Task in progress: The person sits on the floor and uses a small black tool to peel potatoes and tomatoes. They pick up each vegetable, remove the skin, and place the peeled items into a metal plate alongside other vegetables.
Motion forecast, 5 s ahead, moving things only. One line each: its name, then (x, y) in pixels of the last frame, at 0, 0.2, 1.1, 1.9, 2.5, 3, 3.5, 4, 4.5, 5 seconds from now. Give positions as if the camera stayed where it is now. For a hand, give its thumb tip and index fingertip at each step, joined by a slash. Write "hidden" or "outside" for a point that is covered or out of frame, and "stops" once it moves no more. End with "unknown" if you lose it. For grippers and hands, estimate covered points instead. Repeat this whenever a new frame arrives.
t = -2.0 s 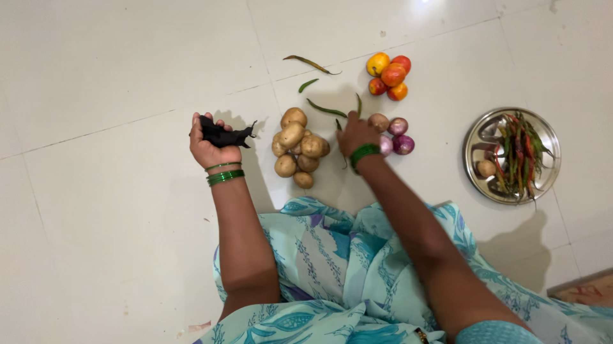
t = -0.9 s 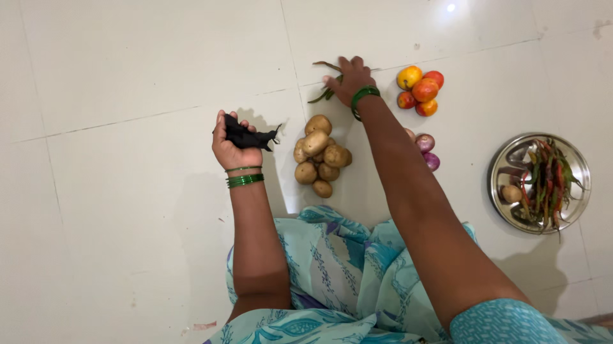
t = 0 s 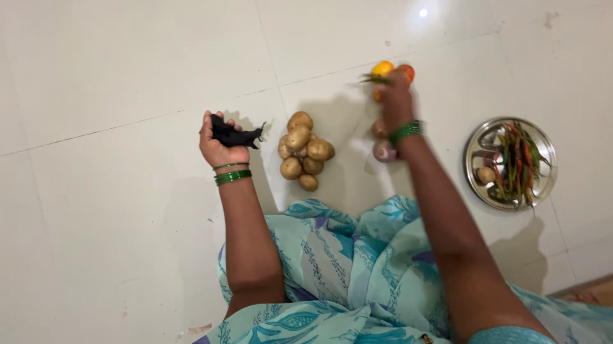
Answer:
bunch of green chilies: (377, 78) (496, 103) (542, 189) stops
handful of three purple onions: (385, 150) (385, 150) (422, 140) (424, 143) (426, 151) (507, 141) (531, 149) stops
brownish pink onion: (379, 128) (379, 128) (387, 123) (384, 130) (367, 100) (367, 100) (372, 98) (400, 135) (509, 138) (520, 138)
left hand: (206, 120)/(207, 113) (205, 120)/(207, 112) (210, 116)/(211, 108) (209, 111)/(211, 103) (208, 109)/(212, 103) (209, 110)/(214, 104) (210, 112)/(212, 104) (209, 111)/(212, 104) (211, 110)/(213, 104) (218, 111)/(219, 103)
right hand: (385, 90)/(387, 82) (494, 112)/(498, 111) (370, 142)/(386, 112) (370, 145)/(379, 124) (383, 160)/(383, 149) (481, 136)/(501, 130) (355, 108)/(352, 93) (392, 144)/(387, 130) (483, 139)/(516, 127) (295, 158)/(290, 116)

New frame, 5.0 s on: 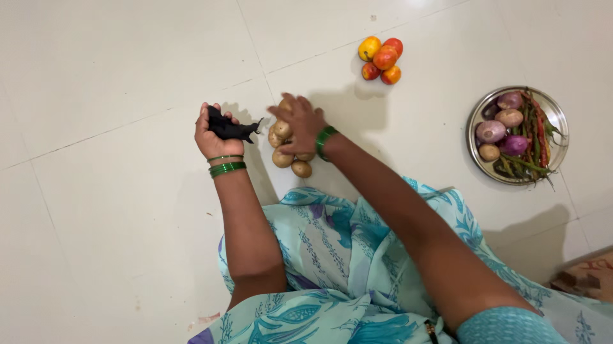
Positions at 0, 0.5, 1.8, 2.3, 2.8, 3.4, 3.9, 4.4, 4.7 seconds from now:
small black cloth-like tool: (231, 128) (235, 131) (237, 131) (237, 132) (251, 132) (269, 161) (280, 172) (279, 177) (277, 178)
pair of large potatoes: (284, 118) (280, 122) (530, 119) (523, 119) stops
handful of three potatoes: (306, 153) (306, 153) (306, 153) (306, 153) (306, 153) (304, 143) (306, 141) (308, 136) (314, 137)
left hand: (203, 112)/(205, 104) (214, 111)/(215, 103) (217, 109)/(216, 102) (217, 110)/(217, 103) (240, 108)/(238, 103) (286, 149)/(273, 123) (296, 162)/(285, 125) (296, 168)/(291, 131) (293, 172)/(296, 136)
right hand: (285, 153)/(277, 110) (279, 147)/(272, 126) (521, 111)/(539, 112) (528, 108)/(536, 110) (456, 105)/(472, 88) (299, 172)/(290, 136) (298, 167)/(296, 126) (299, 158)/(298, 118) (310, 160)/(304, 125)

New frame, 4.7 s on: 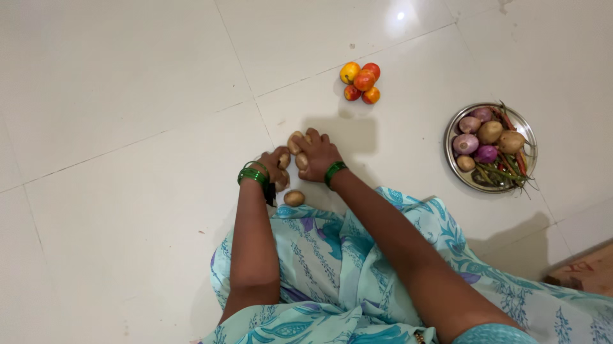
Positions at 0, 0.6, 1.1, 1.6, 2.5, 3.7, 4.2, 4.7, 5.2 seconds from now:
small black cloth-like tool: (270, 193) (273, 193) (273, 193) (270, 194) (257, 184) (263, 180) stops
handful of three potatoes: (306, 153) (381, 148) (525, 151) (515, 166) stops
pair of oval potatoes: (294, 198) (294, 198) (294, 198) (294, 198) (303, 203) (346, 195) (386, 149) (487, 154) (486, 162)
pair of round potatoes: (284, 169) (290, 171) (290, 170) (287, 173) (269, 158) (280, 155) stops
left hand: (286, 186)/(288, 151) (287, 190)/(296, 155) (287, 190)/(294, 156) (284, 191)/(292, 156) (271, 176)/(269, 139) (282, 173)/(284, 132) stops
right hand: (302, 174)/(295, 140) (373, 154)/(373, 137) (514, 139)/(543, 141) (488, 134)/(520, 131) (299, 221)/(295, 202) (346, 207)/(337, 190) (384, 154)/(389, 140) (474, 151)/(502, 137) (470, 150)/(503, 140)

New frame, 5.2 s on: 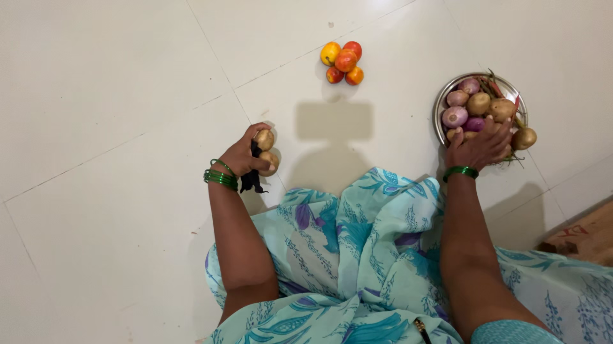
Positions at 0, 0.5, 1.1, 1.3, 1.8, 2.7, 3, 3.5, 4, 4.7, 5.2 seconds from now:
small black cloth-like tool: (251, 178) (255, 175) (286, 170) (272, 162) (263, 162) stops
pair of oval potatoes: (473, 142) (471, 155) stops
pair of round potatoes: (266, 151) (271, 148) (338, 152) (422, 103) (485, 87) stops
large orange-red tomato: (346, 60) (346, 60) (346, 60) (346, 60) (346, 60) (346, 60) (341, 65) (341, 70) (342, 70) (480, 103) (471, 117)
large red tomato: (352, 50) (352, 50) (352, 50) (352, 50) (352, 50) (352, 50) (347, 53) (347, 59) (349, 59) (510, 97) (498, 113)
left hand: (271, 170)/(270, 129) (274, 167)/(273, 124) (302, 154)/(310, 130) (287, 142)/(289, 120) (277, 142)/(275, 123) (277, 138)/(273, 122) (276, 136)/(272, 121) stops
right hand: (459, 131)/(491, 119) (407, 128)/(429, 110) (349, 135)/(333, 135) (432, 94)/(421, 90) (475, 90)/(482, 77) (401, 74)/(410, 53) (334, 85)/(349, 42) (340, 87)/(346, 60) (342, 88)/(346, 65) (461, 111)/(489, 96) (455, 123)/(486, 110)

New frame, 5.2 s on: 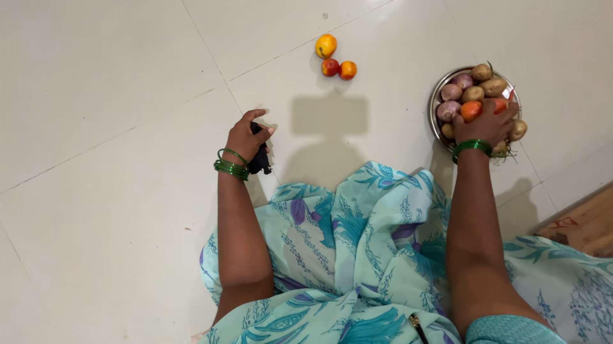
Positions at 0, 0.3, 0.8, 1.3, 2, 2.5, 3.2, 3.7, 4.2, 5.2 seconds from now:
large orange-red tomato: (471, 111) (470, 114) (464, 119) (459, 121) (497, 87) (499, 87) (500, 94) stops
large red tomato: (499, 105) (499, 108) (495, 108) (490, 108) (494, 118) stops
yellow tomato: (326, 46) (326, 46) (326, 46) (326, 46) (326, 46) (326, 46) (327, 52) (330, 71) (335, 78) (299, 103)
small orange tomato: (347, 70) (347, 70) (347, 70) (347, 70) (347, 70) (347, 70) hidden hidden hidden (301, 129)
small red tomato: (329, 67) (329, 67) (329, 67) (329, 67) (329, 67) (329, 67) (328, 71) (333, 90) (335, 104) (282, 126)
right hand: (454, 117)/(485, 104) (451, 121)/(489, 103) (447, 126)/(483, 106) (446, 131)/(472, 112) (483, 101)/(509, 88) (481, 91)/(511, 72) (323, 85)/(323, 44) (335, 101)/(325, 72) (340, 116)/(323, 89) (294, 146)/(289, 115)

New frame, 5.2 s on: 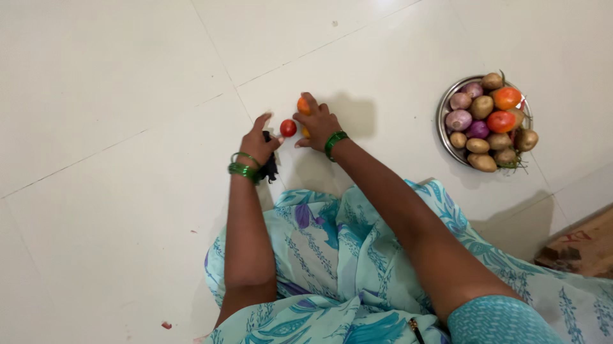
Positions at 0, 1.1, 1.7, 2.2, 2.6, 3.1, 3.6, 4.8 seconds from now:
small black cloth-like tool: (269, 164) (280, 167) (280, 166) (279, 166) (279, 167) (279, 166) (279, 166) (296, 145)
yellow tomato: (305, 105) (526, 106) (530, 112) (530, 109) stops
small orange tomato: (306, 131) (491, 110) (516, 130) stops
small red tomato: (288, 128) (289, 138) (289, 138) (290, 138) (289, 139) (288, 138) (288, 137) (368, 131)
left hand: (283, 141)/(271, 116) (294, 149)/(288, 128) (294, 151)/(287, 131) (294, 152)/(287, 131) (293, 153)/(287, 131) (293, 152)/(286, 130) (293, 151)/(285, 130) (309, 130)/(296, 104)
right hand: (300, 148)/(295, 118) (473, 106)/(501, 94) (513, 123)/(532, 98) (533, 105)/(543, 100) (536, 100)/(539, 104) (544, 98)/(546, 103) (591, 96)/(579, 105) (363, 131)/(363, 123)

